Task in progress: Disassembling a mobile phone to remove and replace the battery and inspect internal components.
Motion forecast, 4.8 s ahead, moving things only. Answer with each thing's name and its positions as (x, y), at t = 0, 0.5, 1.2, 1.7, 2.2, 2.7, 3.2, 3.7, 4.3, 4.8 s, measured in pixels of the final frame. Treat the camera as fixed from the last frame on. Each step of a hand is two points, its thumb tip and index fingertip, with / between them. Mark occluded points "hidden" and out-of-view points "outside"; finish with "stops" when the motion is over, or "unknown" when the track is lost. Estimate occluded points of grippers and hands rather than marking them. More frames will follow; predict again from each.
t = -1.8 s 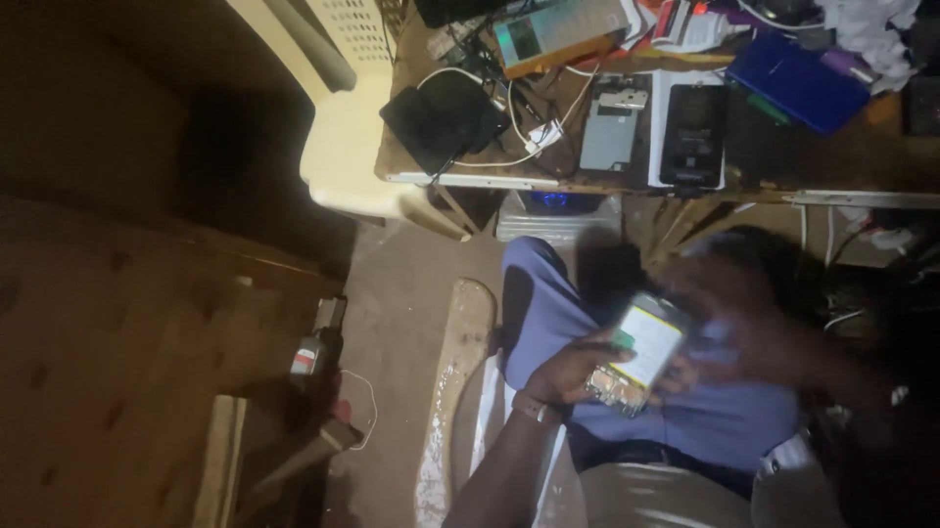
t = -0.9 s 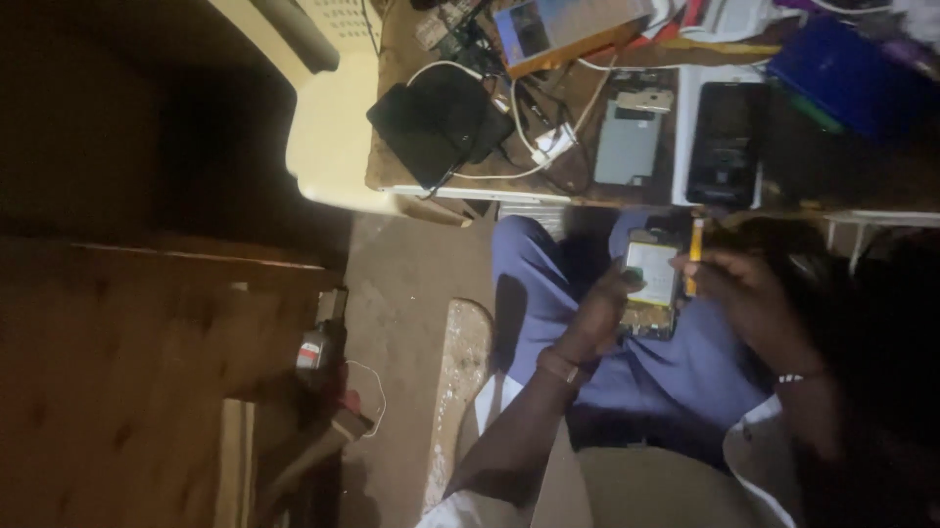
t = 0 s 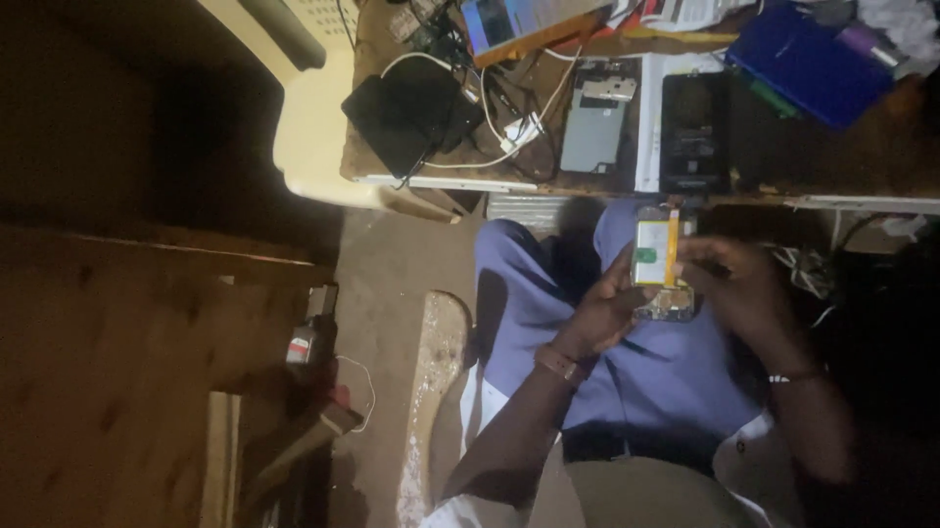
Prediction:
black replacement screen with orange flex cable: (695, 133) (695, 133) (684, 123) (682, 149) stops
left hand: (654, 289)/(659, 235) (654, 279)/(656, 226) (655, 288)/(650, 235) (652, 287)/(652, 236) (652, 306)/(650, 233) (653, 308)/(641, 237) (646, 288)/(646, 245) stops
right hand: (680, 267)/(675, 249) (701, 244)/(696, 233) (636, 178)/(713, 92) (700, 183)/(722, 158) (667, 316)/(654, 285) (655, 307)/(639, 281) (661, 294)/(650, 270) (654, 275)/(653, 275) (652, 292)/(653, 295) (656, 288)/(656, 286)

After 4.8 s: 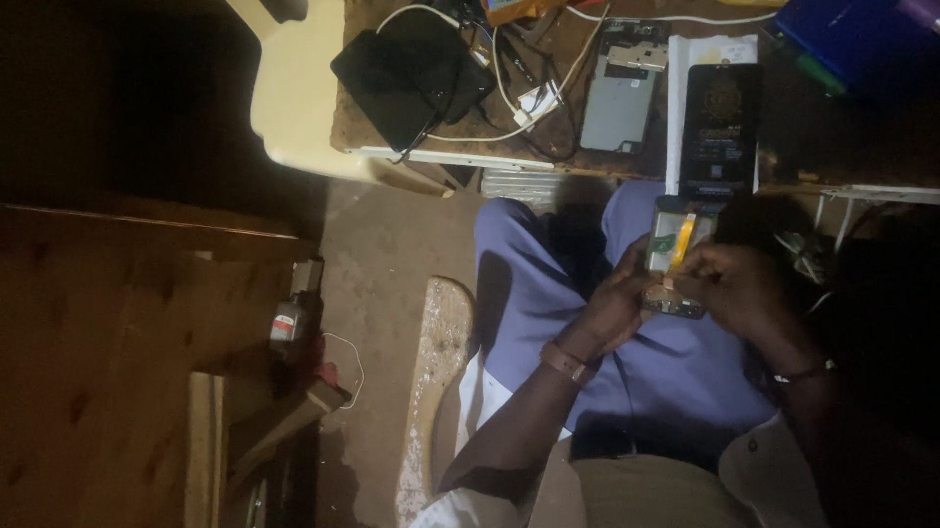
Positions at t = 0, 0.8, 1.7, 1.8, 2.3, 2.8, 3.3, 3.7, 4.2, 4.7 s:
left hand: (664, 279)/(668, 234) (663, 270)/(666, 232) (682, 267)/(685, 227) (682, 269)/(684, 228) (678, 268)/(681, 228) stops

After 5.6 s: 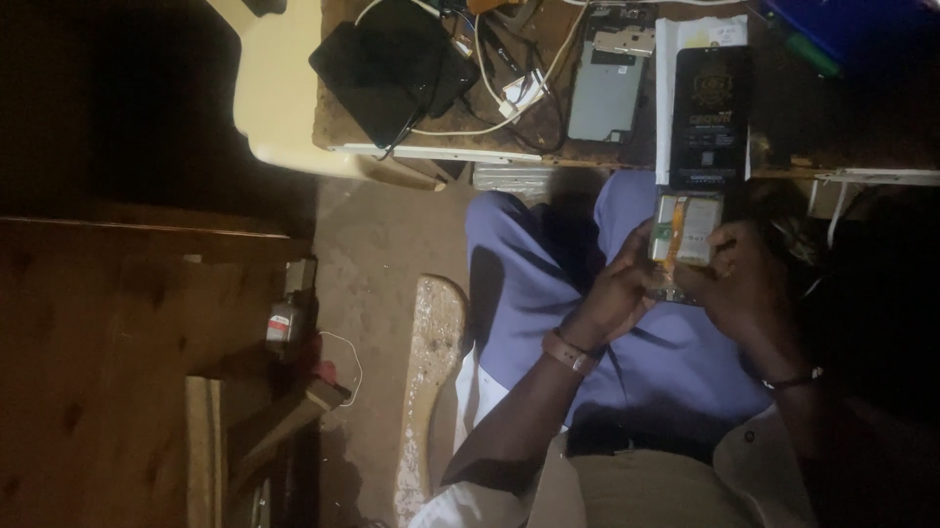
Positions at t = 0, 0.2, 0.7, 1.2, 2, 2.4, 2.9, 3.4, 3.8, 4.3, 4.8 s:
right hand: (677, 270)/(707, 244) (679, 270)/(709, 243) (677, 266)/(711, 239) (678, 268)/(697, 227) (683, 269)/(688, 222) (679, 268)/(692, 221) (712, 257)/(684, 228) (685, 272)/(686, 227) (683, 269)/(685, 222) (680, 268)/(693, 220) (718, 250)/(693, 230)

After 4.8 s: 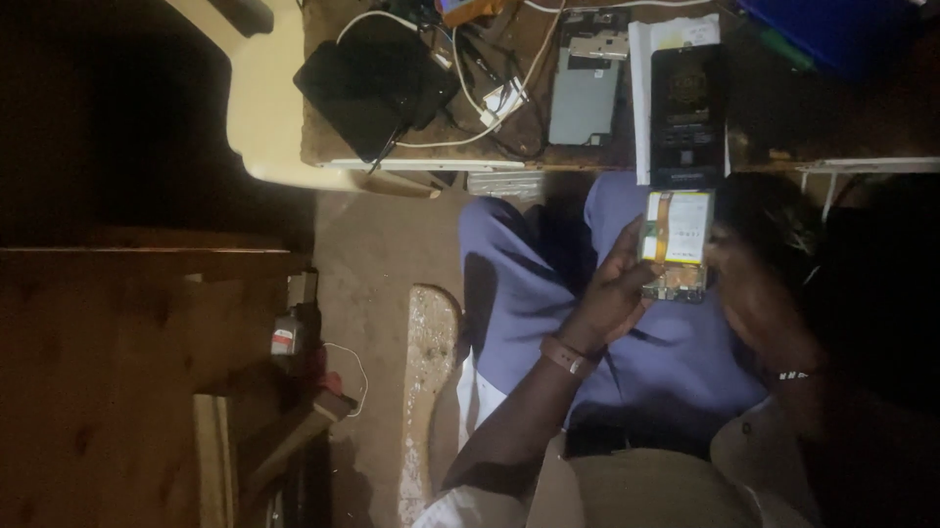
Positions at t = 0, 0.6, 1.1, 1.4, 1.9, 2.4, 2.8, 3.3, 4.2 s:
green screwdriver: (786, 50) (786, 50) (786, 50) (786, 50) (815, 169) (834, 244) (795, 234) (780, 247) (776, 247)
left hand: (664, 266)/(658, 214) (668, 265)/(659, 212) (683, 268)/(669, 218) (684, 268)/(673, 220) (678, 269)/(669, 216) (674, 270)/(667, 215) stops
right hand: (704, 247)/(679, 229) (714, 233)/(676, 237) (831, 111)/(833, 124) (808, 69)/(835, 40) (883, 104)/(861, 73) (840, 264)/(830, 231) (787, 244)/(767, 230) (723, 257)/(736, 241) (716, 255)/(727, 246)

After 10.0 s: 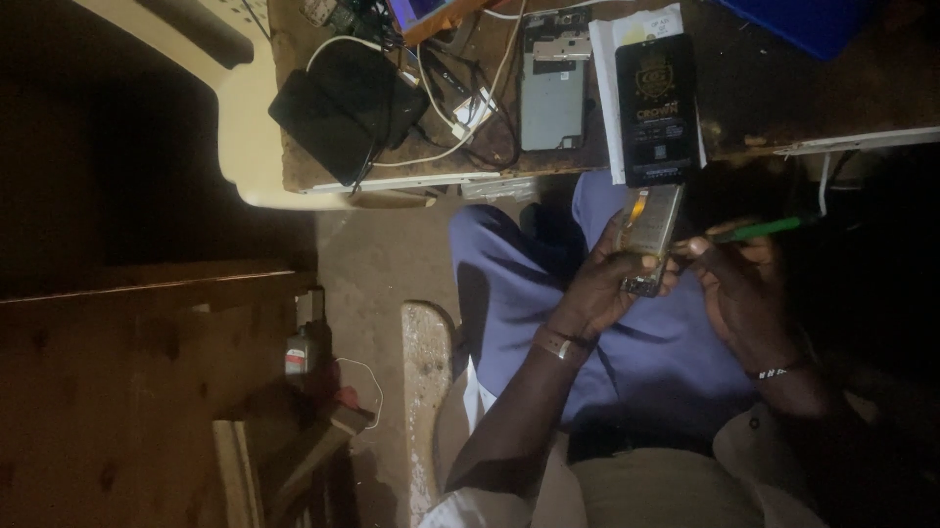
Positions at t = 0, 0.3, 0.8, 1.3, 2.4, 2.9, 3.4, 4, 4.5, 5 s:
green screwdriver: (754, 232) (754, 230) (754, 231) (753, 231) (753, 260) stops
right hand: (696, 242)/(714, 233) (695, 243)/(714, 234) (697, 243)/(715, 234) (696, 242)/(712, 234) (692, 257)/(711, 251) stops

